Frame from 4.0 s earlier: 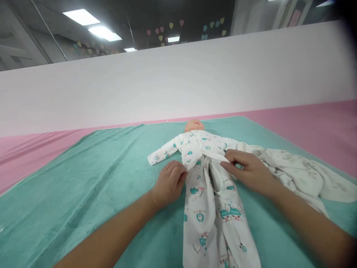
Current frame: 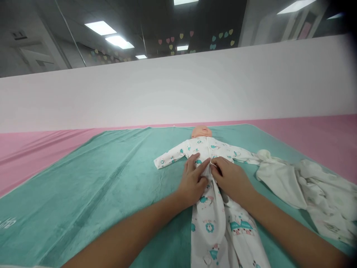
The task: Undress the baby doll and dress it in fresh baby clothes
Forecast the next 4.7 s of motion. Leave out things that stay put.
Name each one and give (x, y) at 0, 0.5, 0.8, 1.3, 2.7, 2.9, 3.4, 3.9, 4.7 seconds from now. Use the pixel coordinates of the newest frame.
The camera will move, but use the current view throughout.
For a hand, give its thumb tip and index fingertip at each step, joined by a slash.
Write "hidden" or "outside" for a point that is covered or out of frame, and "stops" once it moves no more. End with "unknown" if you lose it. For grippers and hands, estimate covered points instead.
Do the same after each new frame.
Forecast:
white baby top with teal print: (207, 151) (207, 152) (207, 151) (210, 152) (208, 152) (209, 151) (211, 154) (209, 153) (182, 156)
left hand: (202, 178)/(210, 160) (204, 176)/(211, 164) (203, 177)/(210, 161) (203, 174)/(211, 162) (203, 175)/(206, 160) (203, 175)/(207, 161) (202, 174)/(212, 170) (194, 168)/(189, 173) (172, 160)/(172, 151)
right hand: (214, 166)/(216, 172) (214, 166)/(216, 171) (214, 165)/(214, 168) (214, 166)/(219, 174) (216, 163)/(209, 162) (216, 163)/(211, 164) (232, 156)/(230, 156) unknown

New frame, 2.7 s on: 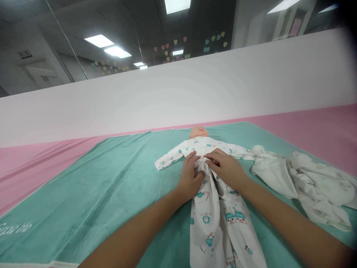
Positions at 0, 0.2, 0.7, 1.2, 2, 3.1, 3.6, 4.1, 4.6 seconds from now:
baby doll: (204, 157) (204, 157) (204, 157) (204, 157) (204, 157) hidden (224, 153) (214, 157) (213, 158)
white baby top with teal print: (203, 150) (204, 150) (206, 152) (204, 152) (180, 157) (182, 162) (184, 161) (181, 165) (180, 167)
left hand: (199, 173)/(201, 158) (199, 172)/(202, 159) (199, 171)/(208, 167) (191, 166)/(187, 171) (171, 160)/(171, 153) (157, 154)/(158, 158) (154, 154)/(156, 158) stops
right hand: (210, 160)/(205, 160) (211, 160)/(206, 162) (225, 153)/(224, 153) unknown

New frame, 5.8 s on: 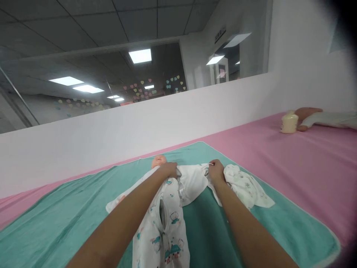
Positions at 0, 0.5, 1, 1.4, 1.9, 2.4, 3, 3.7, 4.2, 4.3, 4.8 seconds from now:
baby doll: (164, 186) (151, 192) (147, 192) (151, 190) (138, 196) stops
white baby top with teal print: (192, 180) (189, 184) (186, 187) (179, 191) stops
white baby pants with teal print: (163, 227) (163, 227) (163, 227) (163, 227) (144, 237) (148, 238) (145, 244) (150, 251) (153, 248) (154, 247) (156, 254)
left hand: (175, 180)/(177, 170) (167, 181)/(169, 176) (166, 175)/(165, 172) (173, 170)/(173, 166) (130, 193)/(132, 190) (134, 194)/(134, 189) (132, 198)/(132, 198) (132, 218)/(126, 215) (134, 211)/(136, 206) (131, 217)/(135, 213) (130, 247)/(131, 239)

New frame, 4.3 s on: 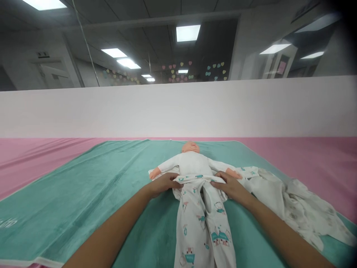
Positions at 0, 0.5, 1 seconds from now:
white baby pants with teal print: (203, 222) (203, 229) (206, 231)
left hand: (183, 188)/(184, 186) (183, 213)/(180, 206) (183, 215)/(178, 214)
right hand: (212, 181)/(216, 184) (219, 201)/(219, 202) (218, 201)/(214, 204)

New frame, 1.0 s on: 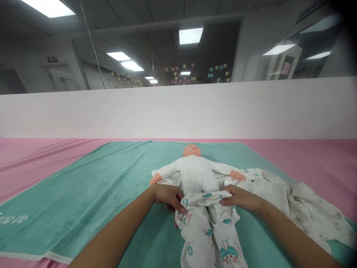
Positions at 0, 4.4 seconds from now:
white baby pants with teal print: (209, 231) (187, 232)
left hand: (186, 215)/(181, 214) (156, 227)/(153, 231)
right hand: (221, 203)/(217, 205) (176, 193)/(174, 178)

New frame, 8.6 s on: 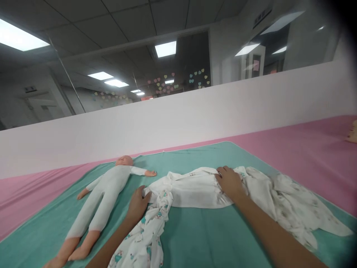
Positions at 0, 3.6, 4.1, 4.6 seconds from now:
cream baby garment with faint print: (259, 190) (259, 190) (259, 190) (267, 189)
right hand: (218, 174)/(217, 174) (205, 190)/(205, 198) (234, 183)/(229, 174) (246, 184)/(235, 173)

